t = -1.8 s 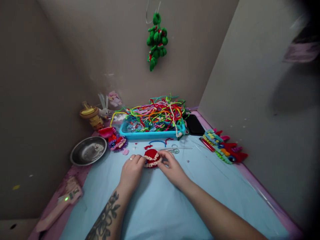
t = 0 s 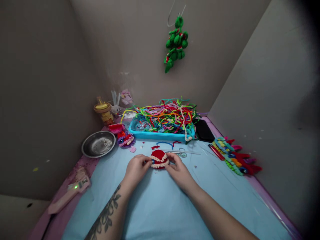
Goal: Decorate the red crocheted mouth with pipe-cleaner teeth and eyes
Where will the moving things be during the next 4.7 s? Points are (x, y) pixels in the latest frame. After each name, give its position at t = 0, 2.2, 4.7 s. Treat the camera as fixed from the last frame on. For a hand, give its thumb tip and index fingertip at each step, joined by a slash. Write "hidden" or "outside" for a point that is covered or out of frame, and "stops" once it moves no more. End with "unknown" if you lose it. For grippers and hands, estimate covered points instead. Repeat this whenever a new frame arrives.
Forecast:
small clear plastic bag: (142, 125) (139, 115) (139, 116)
left hand: (151, 162)/(153, 163) (143, 124)/(141, 121) (145, 124)/(143, 122)
right hand: (166, 165)/(166, 155) (139, 125)/(140, 123) unknown

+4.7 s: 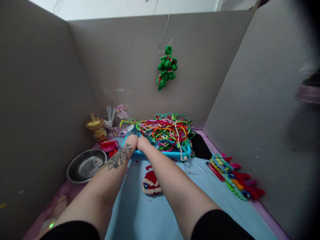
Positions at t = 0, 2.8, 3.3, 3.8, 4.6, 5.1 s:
small blue craft eye: hidden hidden hidden hidden (149, 181) (158, 191)
small clear plastic bag: (134, 133) (134, 134) (120, 132) stops
left hand: (140, 140)/(138, 138) (141, 144)/(140, 142) (140, 145)/(141, 147) (139, 141)/(137, 144) (151, 181)/(148, 191) (155, 193)/(161, 191)

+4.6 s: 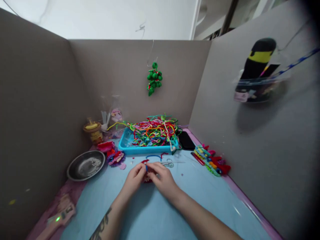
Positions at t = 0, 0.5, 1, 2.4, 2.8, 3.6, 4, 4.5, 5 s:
small blue craft eye: (146, 167) (154, 174) stops
left hand: (148, 166)/(146, 175) (151, 176)/(156, 175) (154, 176)/(157, 177) (153, 178)/(154, 181) (152, 176)/(154, 178) (153, 173)/(152, 179) stops
right hand: (152, 174)/(145, 166) (155, 173)/(156, 178) (157, 173)/(155, 178) (157, 175)/(156, 179) (155, 172)/(155, 175) (156, 173)/(155, 175) (156, 177)/(153, 171) (157, 177)/(152, 173) (157, 178)/(152, 174)

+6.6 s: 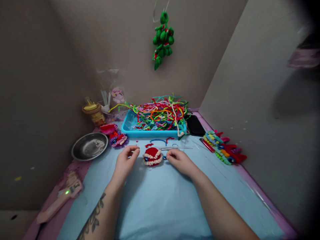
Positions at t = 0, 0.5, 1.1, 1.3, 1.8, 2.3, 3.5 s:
small blue craft eye: (165, 158) (161, 156) (159, 157) stops
left hand: (139, 150)/(139, 150) (151, 172)/(148, 145) (149, 168)/(142, 141) stops
right hand: (167, 157)/(168, 160) (163, 154)/(164, 157) (162, 155)/(162, 158) (162, 154)/(162, 158) (161, 154)/(160, 157) (161, 154)/(160, 157) (162, 152)/(162, 154)

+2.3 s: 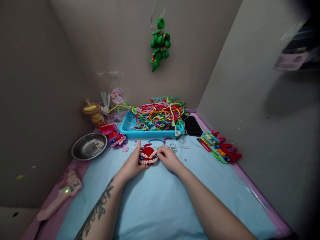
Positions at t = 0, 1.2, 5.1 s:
left hand: (148, 166)/(140, 141) (147, 166)/(140, 141) (67, 193)/(67, 189)

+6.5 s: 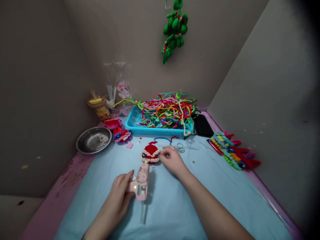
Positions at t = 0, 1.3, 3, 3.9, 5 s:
small blue craft eye: (160, 156) (161, 163) (160, 155) (158, 155) (158, 156)
pink hot glue gun: (139, 186) (152, 193) hidden (75, 186) (75, 186)
left hand: (129, 190)/(134, 173) (144, 197)/(149, 186) unknown
right hand: (162, 156)/(161, 158) (163, 164)/(163, 165) (161, 157)/(161, 159) stops

